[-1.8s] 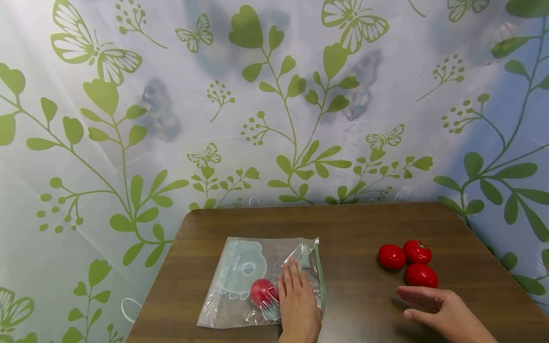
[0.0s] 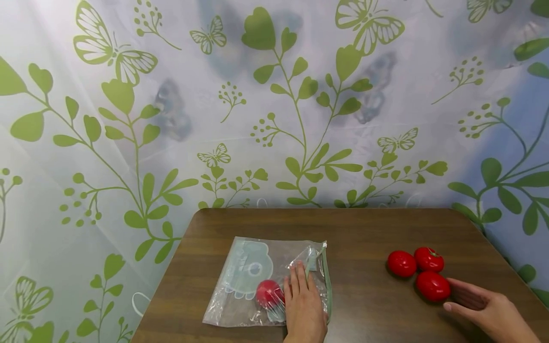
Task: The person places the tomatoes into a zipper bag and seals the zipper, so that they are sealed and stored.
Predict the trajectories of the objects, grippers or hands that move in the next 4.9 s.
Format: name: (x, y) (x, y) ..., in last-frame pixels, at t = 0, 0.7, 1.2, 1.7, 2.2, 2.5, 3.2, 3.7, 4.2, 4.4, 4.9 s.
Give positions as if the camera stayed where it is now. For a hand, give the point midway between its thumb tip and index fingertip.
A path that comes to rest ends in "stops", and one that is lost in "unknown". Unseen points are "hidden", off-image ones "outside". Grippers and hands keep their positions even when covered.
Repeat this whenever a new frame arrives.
red tomato: (432, 287) (432, 286) (432, 287) (426, 290) (392, 294) (377, 293) (347, 290) (329, 292) (325, 294) stops
right hand: (452, 291) (447, 287) (447, 287) (439, 291) (406, 294) (389, 293) (357, 289) (336, 290) (330, 292) stops

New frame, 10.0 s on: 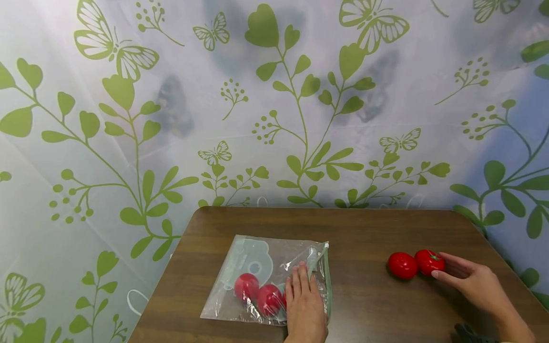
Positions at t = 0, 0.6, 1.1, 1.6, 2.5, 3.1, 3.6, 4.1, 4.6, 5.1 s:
red tomato with green stem: (430, 263) (437, 270) (438, 283) (396, 281) (332, 277) (318, 278) (317, 277) (315, 273) (295, 268) (292, 269)
right hand: (444, 263) (450, 270) (449, 284) (407, 284) (340, 278) (321, 279) (322, 276) (317, 275) (312, 272) (310, 271)

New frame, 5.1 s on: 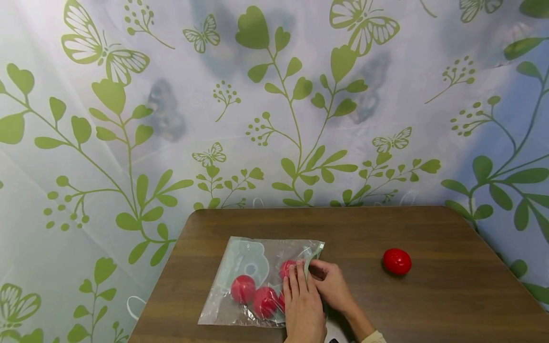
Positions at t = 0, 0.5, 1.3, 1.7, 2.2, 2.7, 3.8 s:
right hand: (306, 270) (311, 272) (353, 274) (381, 274) (413, 280) (436, 277) (415, 265)

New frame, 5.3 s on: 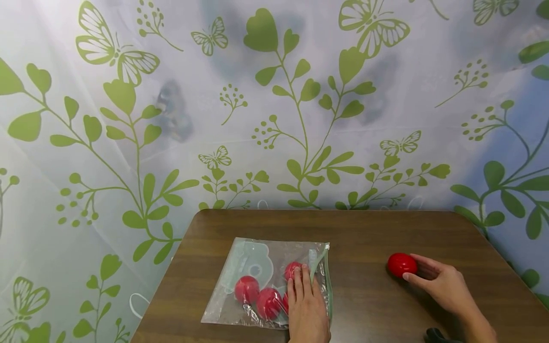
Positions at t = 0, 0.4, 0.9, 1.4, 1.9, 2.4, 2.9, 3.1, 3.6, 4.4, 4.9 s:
red tomato: (401, 266) (400, 266) (380, 275) (354, 276) (333, 279) (324, 279) (322, 280) (322, 281) (317, 279) (297, 275) (294, 275)
right hand: (413, 266) (410, 268) (389, 276) (363, 276) (341, 278) (328, 280) (326, 281) (328, 281) (322, 281) (316, 281) (312, 279)

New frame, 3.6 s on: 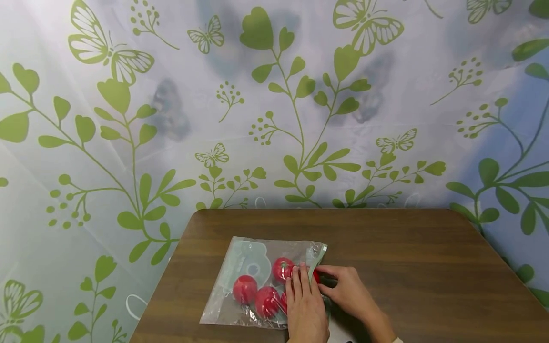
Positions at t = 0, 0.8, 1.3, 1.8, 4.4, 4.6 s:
clear zipper bag: (265, 282) (265, 282) (264, 284) (265, 284) (282, 289) (286, 293)
red tomato: (284, 303) (284, 303) (284, 303) (284, 303) (296, 305) (301, 303)
red tomato with green stem: (284, 270) (284, 270) (284, 270) (284, 270) (282, 285) (282, 291)
red tomato: (315, 277) (295, 273) (291, 273) (292, 273) (293, 276) (296, 277)
left hand: (322, 298) (322, 296) (321, 295) (323, 299) (306, 250) (301, 250)

